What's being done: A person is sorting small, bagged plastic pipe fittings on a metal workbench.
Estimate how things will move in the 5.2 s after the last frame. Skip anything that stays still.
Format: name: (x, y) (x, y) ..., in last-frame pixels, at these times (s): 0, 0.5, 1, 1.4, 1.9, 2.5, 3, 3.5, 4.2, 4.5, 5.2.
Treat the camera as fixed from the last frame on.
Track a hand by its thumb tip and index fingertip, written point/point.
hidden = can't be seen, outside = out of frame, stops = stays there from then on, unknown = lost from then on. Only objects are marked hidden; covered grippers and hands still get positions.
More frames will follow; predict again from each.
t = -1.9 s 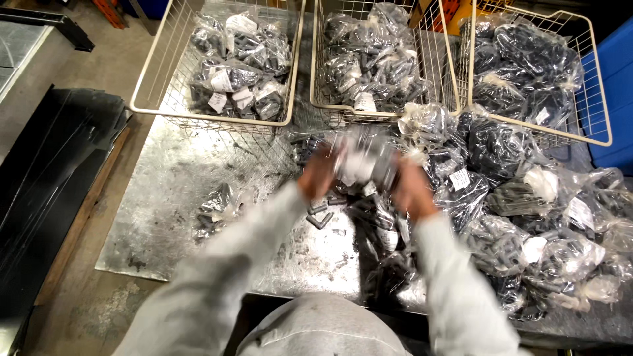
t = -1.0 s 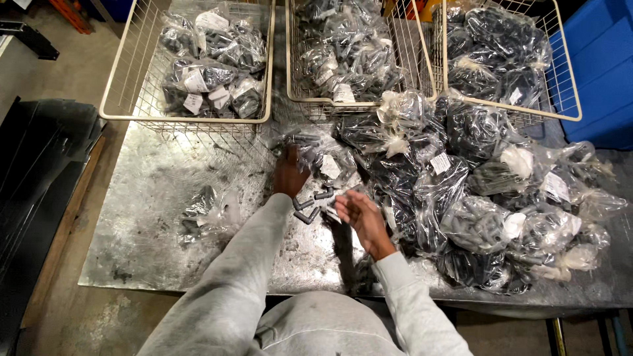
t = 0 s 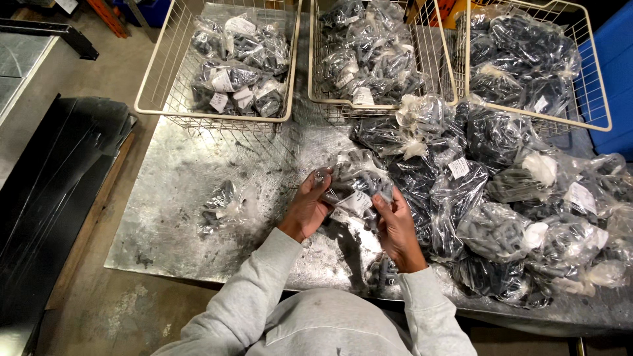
labeled bag of gray elbow fittings: (356, 190) (367, 191) (372, 167) (384, 197) (398, 200) (385, 209) (369, 218) (388, 61) stops
knotted bag of black fittings: (383, 135) (383, 135) (383, 135) (383, 135) (383, 135) (383, 135) (383, 135) (383, 135) (380, 127) (400, 121) (385, 194)
left hand: (329, 176)/(330, 170) (341, 183)/(343, 183) (354, 185)/(348, 172) (359, 202)/(346, 171) (359, 206)/(362, 180) (345, 204)/(350, 188) (353, 203)/(348, 194) (364, 84)/(355, 84) (402, 133)/(406, 133) (422, 91)/(416, 92) (321, 161)/(353, 159)
right hand: (375, 197)/(382, 181) (363, 199)/(383, 194) (394, 197)/(383, 190) (418, 199)/(399, 199) (424, 200)/(425, 185) (404, 213)/(401, 195) (405, 194)/(386, 195) (504, 87)/(470, 88) (428, 221)/(415, 213) (398, 211)/(395, 202) (429, 195)/(410, 190)

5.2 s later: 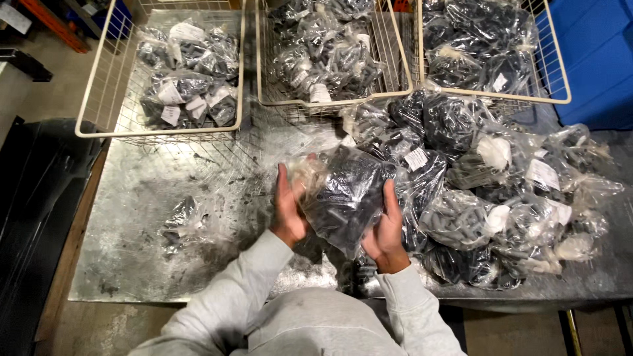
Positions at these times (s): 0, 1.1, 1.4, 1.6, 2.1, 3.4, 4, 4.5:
knotted bag of black fittings: (344, 196) (375, 241) (438, 162) (510, 57) (490, 31) stops
labeled bag of black fittings: (373, 169) (373, 169) (373, 169) (373, 169) (388, 165) (380, 196) (384, 211) (388, 231)
left hand: (277, 168)/(311, 162) (330, 207)/(353, 210) (386, 108)/(396, 111) (407, 13)/(416, 24) (399, 155)/(390, 139) (295, 170)/(340, 170) (311, 197)/(342, 199) (320, 202)/(357, 205)
right hand: (392, 191)/(372, 187) (432, 259)/(408, 240) (511, 173)/(479, 155) (597, 108)/(540, 101) (443, 208)/(429, 196) (449, 189)/(398, 165) (483, 219)/(435, 192) (471, 254)/(423, 226)

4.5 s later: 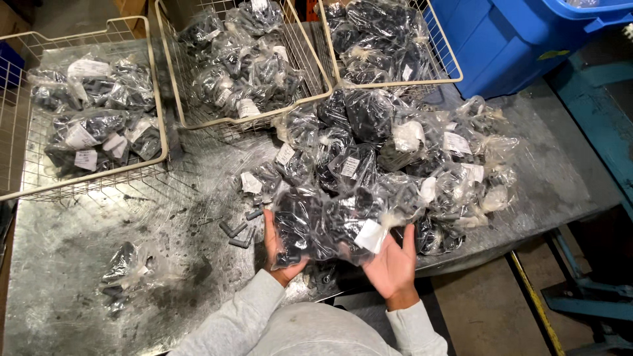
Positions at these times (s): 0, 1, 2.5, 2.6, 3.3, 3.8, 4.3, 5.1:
labeled bag of black fittings: (341, 222) (370, 48) stops
long labeled bag of black fittings: (353, 170) (358, 179) (285, 229) (290, 228) (319, 227) (322, 235) (380, 237) (396, 23)
left hand: (268, 210)/(306, 205) (350, 164)/(344, 153) (240, 216)/(263, 184) (236, 201)/(266, 174) (202, 233)/(248, 202) (222, 233)/(255, 200) (317, 214)/(350, 202) (419, 144)/(398, 123)
right hand: (412, 222)/(367, 208) (378, 191)/(364, 187) (363, 188)/(333, 182) (353, 207)/(320, 215) (365, 221)/(326, 228) (369, 217)/(333, 214) (458, 206)/(420, 193) (507, 108)/(458, 100)

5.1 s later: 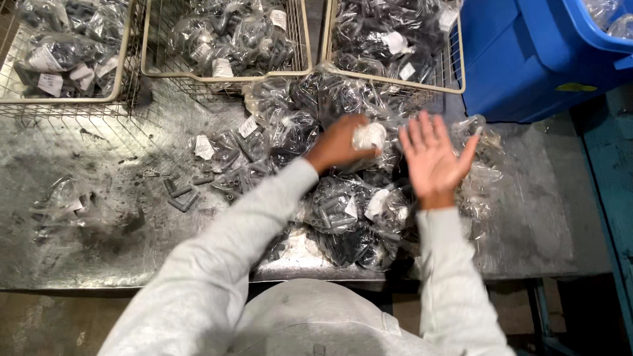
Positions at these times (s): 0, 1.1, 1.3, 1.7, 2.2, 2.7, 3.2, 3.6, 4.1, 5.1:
small bag of gray fittings with white label: (364, 141) (336, 195) (322, 192) (268, 187) (222, 198) (197, 221) (106, 76) (95, 81) stops
bag of long gray elbow fittings: hidden hidden hidden (260, 256) (260, 256) (260, 256) (260, 256) (261, 254) (261, 252) (264, 202)
left hand: (381, 154)/(369, 125) (301, 195)/(296, 177) (277, 191)/(275, 174) (217, 192)/(214, 181) (155, 204)/(163, 187) (148, 224)/(154, 221) (4, 101)/(12, 88) (28, 201)/(33, 199) (208, 243)/(208, 234) (249, 221)/(248, 215)
right hand: (479, 137)/(435, 116) (348, 208)/(348, 191) (334, 205)/(336, 189) (280, 200)/(272, 179) (233, 195)/(222, 190) (183, 211)/(197, 206) (82, 74)/(96, 63) (173, 187)/(177, 179) (269, 232)/(264, 227) (297, 215)/(300, 202)

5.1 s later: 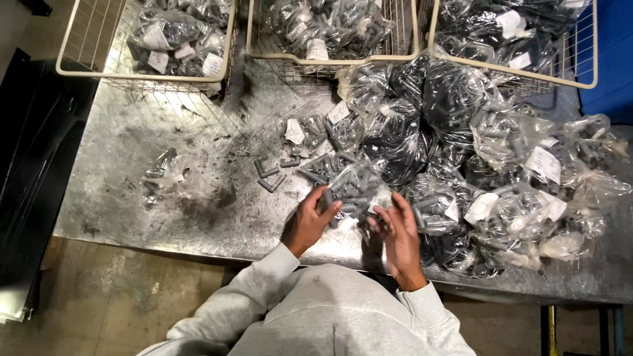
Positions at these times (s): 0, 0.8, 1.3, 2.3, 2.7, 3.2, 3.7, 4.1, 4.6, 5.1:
bag of long gray elbow fittings: (356, 190) (360, 218) (397, 55) outside stops
bag of long gray elbow fittings: (324, 170) (324, 170) (324, 170) (324, 197) (331, 179) (332, 178) (337, 191) (337, 196) (346, 199) (354, 195)
left hand: (345, 209)/(342, 202) (339, 202)/(338, 195) (323, 79)/(318, 55) (316, 193)/(307, 183) (295, 176)/(310, 172) (271, 180)/(301, 160) (307, 189)/(313, 182) (302, 190)/(307, 185) (315, 195)/(318, 175) (323, 193)/(323, 175)
right hand: (394, 208)/(393, 193) (383, 212)/(373, 216) (443, 65)/(434, 63) (352, 202)/(360, 206) (358, 185)/(359, 189) (388, 171)/(349, 169) (369, 179)/(355, 173) (351, 201)/(358, 195) (363, 198)/(367, 172) (378, 195)/(377, 182)

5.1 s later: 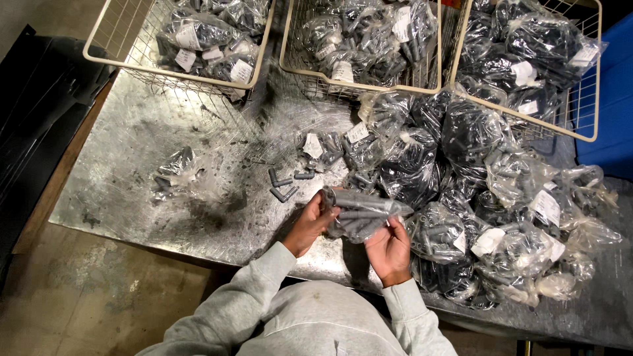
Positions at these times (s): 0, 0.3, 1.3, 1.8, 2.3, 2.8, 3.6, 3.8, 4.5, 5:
bag of long gray elbow fittings: (364, 216) (350, 209) (362, 149) (349, 31) stops
small bag of short gray elbows: (321, 149) (321, 149) (323, 152) (324, 154) (344, 166) (381, 203) (313, 221) (299, 227) outside hidden
left hand: (338, 212)/(338, 194) (323, 200)/(331, 207) (337, 138)/(329, 122) (328, 168)/(334, 144) (325, 153)/(329, 151) (362, 192)/(364, 174) (281, 200)/(289, 200) (268, 207)/(280, 203) (97, 41)/(122, 25) (319, 157)/(321, 154)
right hand: (388, 219)/(388, 206) (377, 217)/(377, 215) (374, 149)/(373, 140) (381, 174)/(379, 162) (374, 203)/(375, 189) (393, 199)/(396, 199) (341, 210)/(335, 210) (318, 212)/(315, 209) (249, 12)/(256, 8) (359, 169)/(348, 164)

